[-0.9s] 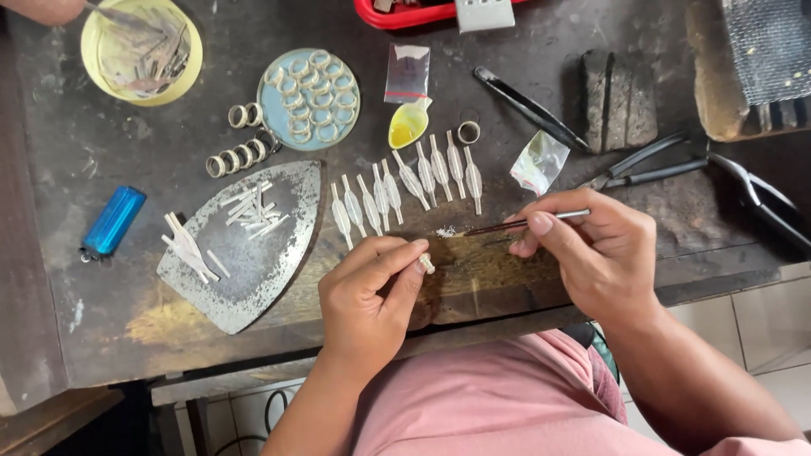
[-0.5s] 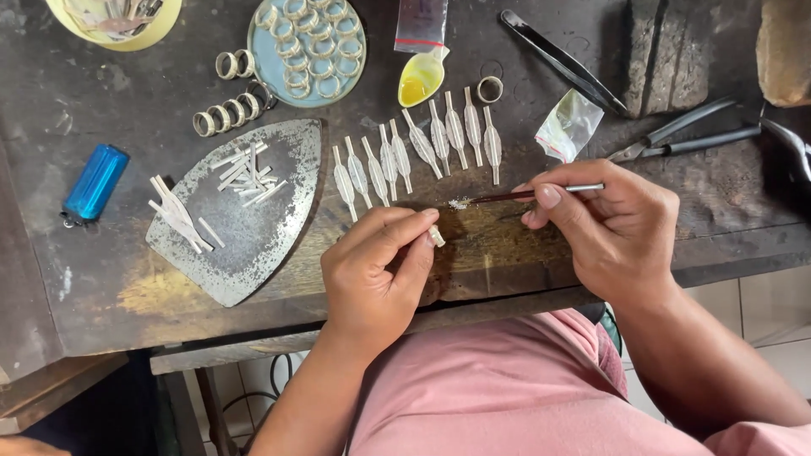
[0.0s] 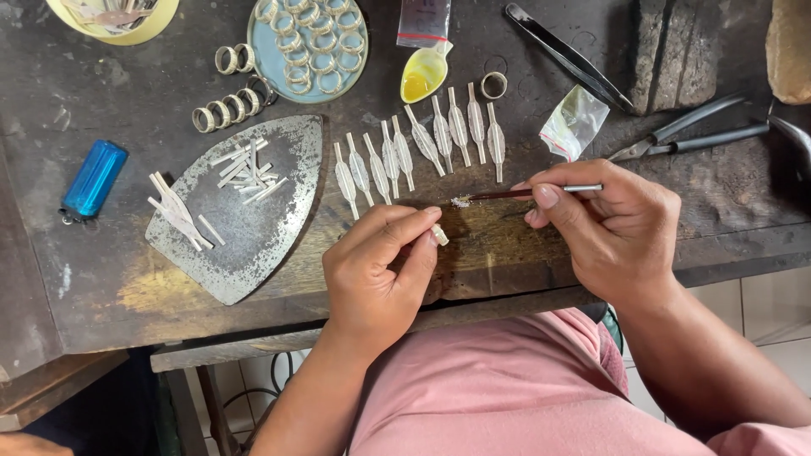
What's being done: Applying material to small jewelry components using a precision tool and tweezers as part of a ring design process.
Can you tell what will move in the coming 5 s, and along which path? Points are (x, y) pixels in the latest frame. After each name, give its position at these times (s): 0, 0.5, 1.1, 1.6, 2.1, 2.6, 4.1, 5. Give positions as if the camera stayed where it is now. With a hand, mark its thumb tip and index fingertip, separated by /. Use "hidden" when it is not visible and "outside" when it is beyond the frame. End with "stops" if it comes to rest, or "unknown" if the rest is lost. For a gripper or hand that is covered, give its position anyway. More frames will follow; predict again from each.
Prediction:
thin brown brush with silver end: (531, 193) (547, 190) (537, 214) (533, 216) (534, 217) (532, 219) (534, 220) (539, 234)
left hand: (429, 227)/(438, 213) (431, 228)/(437, 217) (435, 234)/(444, 229) stops
right hand: (540, 189)/(537, 184) (560, 183)/(555, 181) (564, 205)/(545, 202) (555, 210)/(544, 208) (553, 213)/(540, 207) (553, 213)/(540, 210) (556, 215)/(543, 210) (563, 236)/(550, 220)

